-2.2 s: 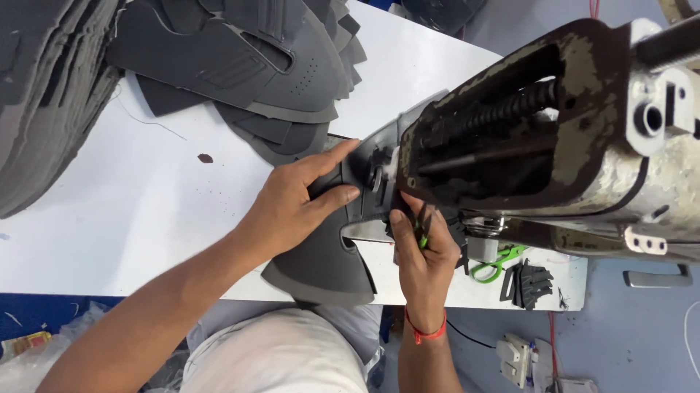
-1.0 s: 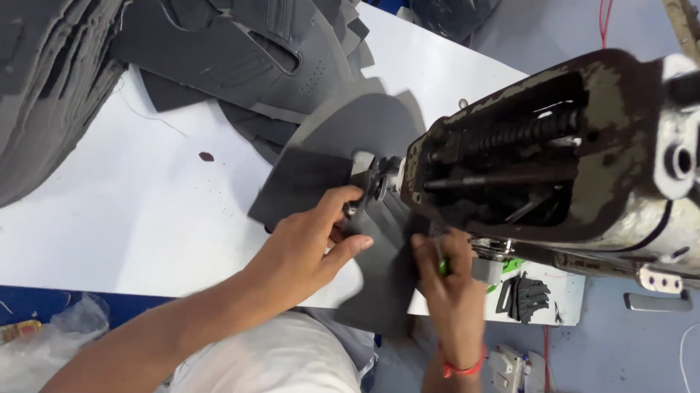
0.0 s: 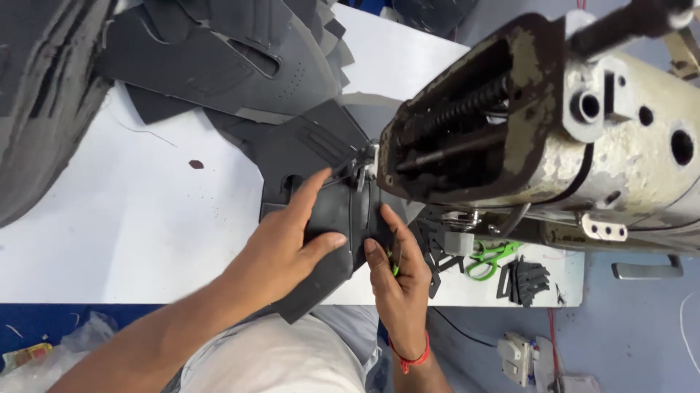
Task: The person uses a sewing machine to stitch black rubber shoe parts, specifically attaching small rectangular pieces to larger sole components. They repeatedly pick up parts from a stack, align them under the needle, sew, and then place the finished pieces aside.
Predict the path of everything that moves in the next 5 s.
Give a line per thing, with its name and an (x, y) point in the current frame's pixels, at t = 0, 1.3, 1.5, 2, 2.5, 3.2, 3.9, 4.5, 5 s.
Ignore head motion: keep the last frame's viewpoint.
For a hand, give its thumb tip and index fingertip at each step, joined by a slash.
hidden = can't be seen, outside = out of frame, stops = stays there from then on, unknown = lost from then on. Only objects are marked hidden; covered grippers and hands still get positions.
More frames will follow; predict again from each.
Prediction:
black shoe upper panel: (334, 202) (345, 152) (359, 118) (344, 135) stops
black shoe upper panel: (20, 66) (20, 66) (20, 66) (20, 66) (20, 66) (20, 66) outside outside outside
small black slotted piece: hidden hidden hidden hidden hidden (320, 314) (333, 301) (380, 285) (552, 368)
green thread snips: (395, 257) (415, 214) (413, 239) hidden hidden (349, 342) (364, 330) (408, 319) outside
left hand: (344, 232)/(324, 161) (346, 163)/(348, 101) (348, 156)/(337, 100) (229, 153)/(215, 107) (126, 201)/(138, 192) (206, 223)/(217, 218) outside outside (281, 364)/(283, 325)
right hand: (369, 244)/(384, 208) (396, 200)/(396, 194) (401, 220)/(396, 215) (489, 160)/(467, 143) (459, 206)/(463, 191) (322, 336)/(326, 308) (332, 324)/(340, 301) (378, 306)/(392, 288) (527, 372)/(571, 354)

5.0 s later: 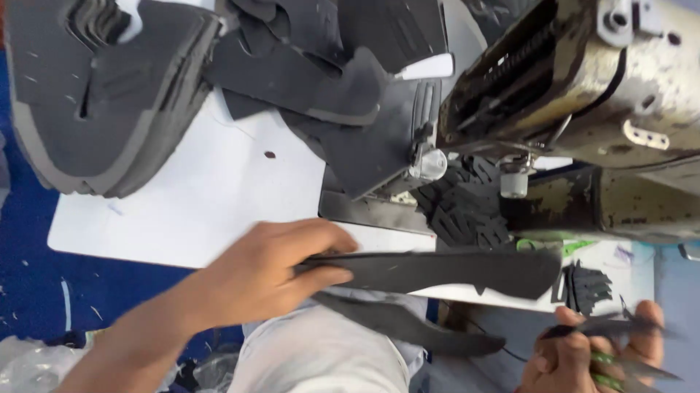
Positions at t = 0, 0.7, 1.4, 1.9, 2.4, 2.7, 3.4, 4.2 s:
black shoe upper panel: (410, 284) (416, 252) (416, 251) (423, 250) (426, 247) (429, 249) (424, 223) (396, 179)
small black slotted piece: (602, 327) (397, 261) (388, 249) (390, 252) (391, 249) (392, 253) (396, 246) (391, 203)
green thread snips: (618, 371) (433, 300) (447, 294) (429, 294) (426, 288) (426, 290) (426, 283) (425, 248)
left hand: (344, 281)/(344, 252) (389, 264)/(391, 234) (389, 254)/(383, 243) (394, 258)/(381, 238) (393, 258)/(388, 226) (394, 255)/(381, 227) (398, 225)/(388, 212) (398, 180)/(391, 176)
right hand: (576, 332)/(620, 313) (406, 284)/(419, 272) (431, 280)/(426, 272) (399, 282)/(403, 274) (397, 280)/(398, 263) (396, 282)/(400, 261) (399, 274)/(402, 254) (395, 237)/(401, 213)

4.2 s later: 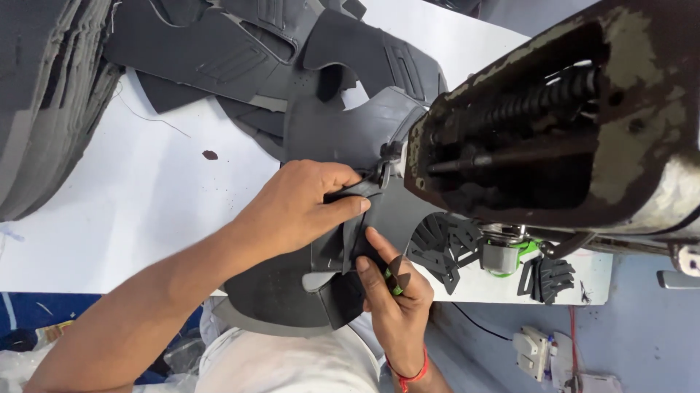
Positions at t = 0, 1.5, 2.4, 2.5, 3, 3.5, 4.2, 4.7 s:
black shoe upper panel: (350, 246) (340, 249) (337, 232) (337, 232) (337, 217) (370, 184) (375, 195) (378, 184)
small black slotted piece: (355, 227) (363, 209) (377, 188) (377, 188) (366, 171) (349, 155) (351, 150) (362, 134)
green thread snips: (395, 277) (416, 257) (416, 237) (412, 236) (417, 227) (559, 381) (487, 287) hidden
left hand: (363, 206)/(355, 195) (375, 217)/(357, 160) (368, 214)/(355, 147) (367, 214)/(355, 146) (366, 202)/(362, 129) (367, 195)/(349, 153) (367, 180)/(344, 127) (371, 176)/(353, 121)
right hand: (360, 264)/(370, 233) (375, 244)/(386, 219) (375, 223)/(383, 205) (374, 222)/(385, 209) (381, 206)/(398, 189) (534, 345)/(535, 341) (457, 273)/(468, 264) (472, 229)/(471, 222)

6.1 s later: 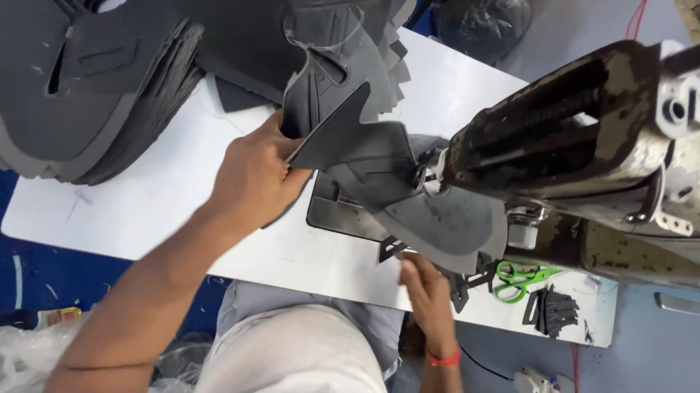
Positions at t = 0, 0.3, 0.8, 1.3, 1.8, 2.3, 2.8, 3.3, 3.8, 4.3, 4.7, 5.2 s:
black shoe upper panel: (306, 87) (299, 85) (287, 81) (268, 71) (312, 66) stops
black shoe upper panel: (399, 186) (399, 186) (392, 185) (388, 187) (404, 186) (393, 190) (399, 172) (407, 151) (361, 195) (389, 227) (389, 227) (400, 209)
small black slotted piece: (383, 171) (383, 171) (379, 178) (381, 181) (384, 180) (395, 195) (400, 180) (411, 156) (403, 193) (411, 207) (413, 203) (421, 180)
green thread snips: hidden (348, 215) (356, 236) (365, 258) (374, 281) (441, 238) (447, 225) (452, 216) (457, 254) (457, 224) (457, 227) (463, 219)
left hand: (316, 155)/(320, 141) (307, 168)/(307, 163) (301, 174)/(309, 166) (289, 178)/(309, 160) (362, 99)/(363, 77) (397, 222)/(381, 164) (407, 202)/(386, 149) (408, 165)/(398, 117) (411, 340)/(408, 327) (401, 210)/(389, 165) (398, 199)/(390, 164) (411, 174)/(409, 141)
right hand: (406, 263)/(400, 257) (334, 216)/(334, 211) (326, 190)/(312, 209) (325, 199)/(309, 214) (350, 277)/(358, 255) (419, 229)/(436, 202) (424, 212)/(436, 198) (436, 194)/(435, 192) (442, 240)/(453, 224) (438, 211)/(444, 197) (439, 211)/(443, 204) (447, 203)/(449, 193)

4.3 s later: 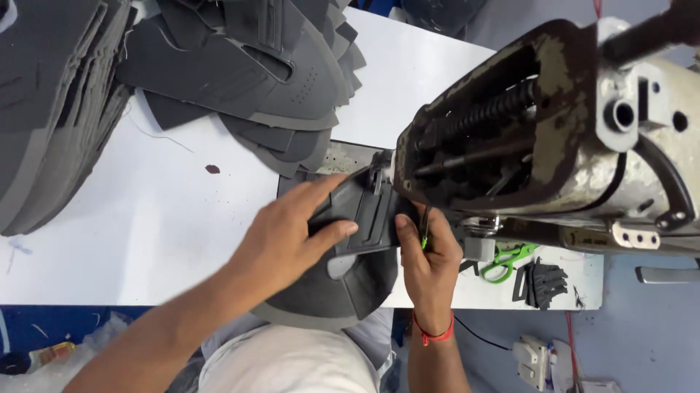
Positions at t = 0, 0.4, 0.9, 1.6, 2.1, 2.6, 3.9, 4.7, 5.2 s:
black shoe upper panel: (350, 240) (351, 238) (365, 216) (343, 200) (364, 205) (347, 208) (346, 173) (353, 164) (353, 164)
black shoe upper panel: (27, 87) (27, 87) (27, 87) (27, 87) (27, 87) (27, 87) (27, 87) outside outside
small black slotted piece: (372, 216) (374, 212) (381, 184) hidden hidden hidden hidden hidden hidden
small black slotted piece: (369, 248) (369, 248) (369, 248) (369, 248) (369, 248) (369, 248) (369, 248) (365, 243) (357, 294)
green thread snips: (423, 229) (424, 232) (433, 220) (430, 249) (427, 271) (408, 266) (438, 219) (367, 263) (361, 326)
left hand: (354, 227)/(339, 174) (351, 215)/(340, 173) (361, 184)/(357, 146) (392, 148)/(414, 131) (363, 228)/(361, 198) (354, 206)/(359, 181) (354, 170)/(368, 109) outside outside
right hand: (402, 217)/(407, 201) (403, 217)/(407, 208) (413, 203)/(415, 193) (459, 203)/(462, 191) (403, 253)/(422, 221) (379, 256)/(397, 215) (418, 200)/(408, 207) (377, 264)/(367, 237) (369, 320)/(358, 296)

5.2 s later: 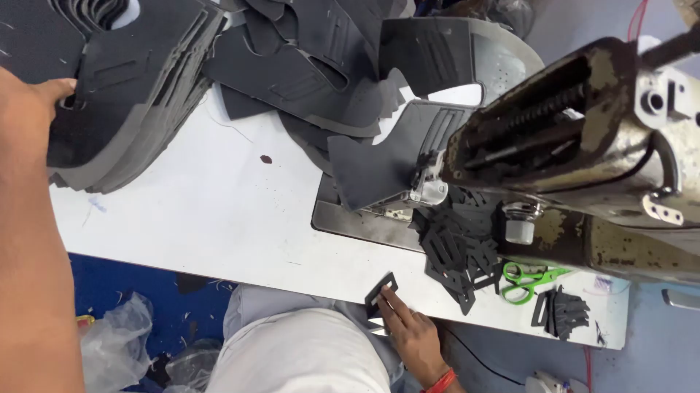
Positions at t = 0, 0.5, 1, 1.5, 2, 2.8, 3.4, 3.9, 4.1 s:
black shoe upper panel: (87, 87) (174, 194) (442, 303) (424, 298) (434, 301) (421, 302) (415, 280) (407, 220) (409, 206)
small black slotted piece: (380, 295) (460, 291) (479, 334) (406, 286) (405, 283) (402, 281) (401, 269) (398, 231) (396, 223)
green thread snips: (381, 326) (490, 315) (530, 365) (447, 316) (480, 320) (452, 309) (431, 308) (432, 276) (427, 269)
left hand: (63, 81)/(22, 75) (156, 251)/(153, 217) (407, 296)/(411, 262) (399, 273)/(392, 266) (399, 282)/(391, 270) (396, 282)/(378, 264) (399, 269)/(390, 237) (405, 212)/(400, 197) (404, 204)/(399, 195)
right hand: (389, 322)/(380, 296) (468, 302)/(480, 284) (495, 342)/(503, 338) (415, 301)/(425, 287) (465, 298)/(462, 281) (429, 294)/(422, 283) (401, 294)/(407, 269) (399, 262)/(408, 234) (397, 253)/(405, 226)

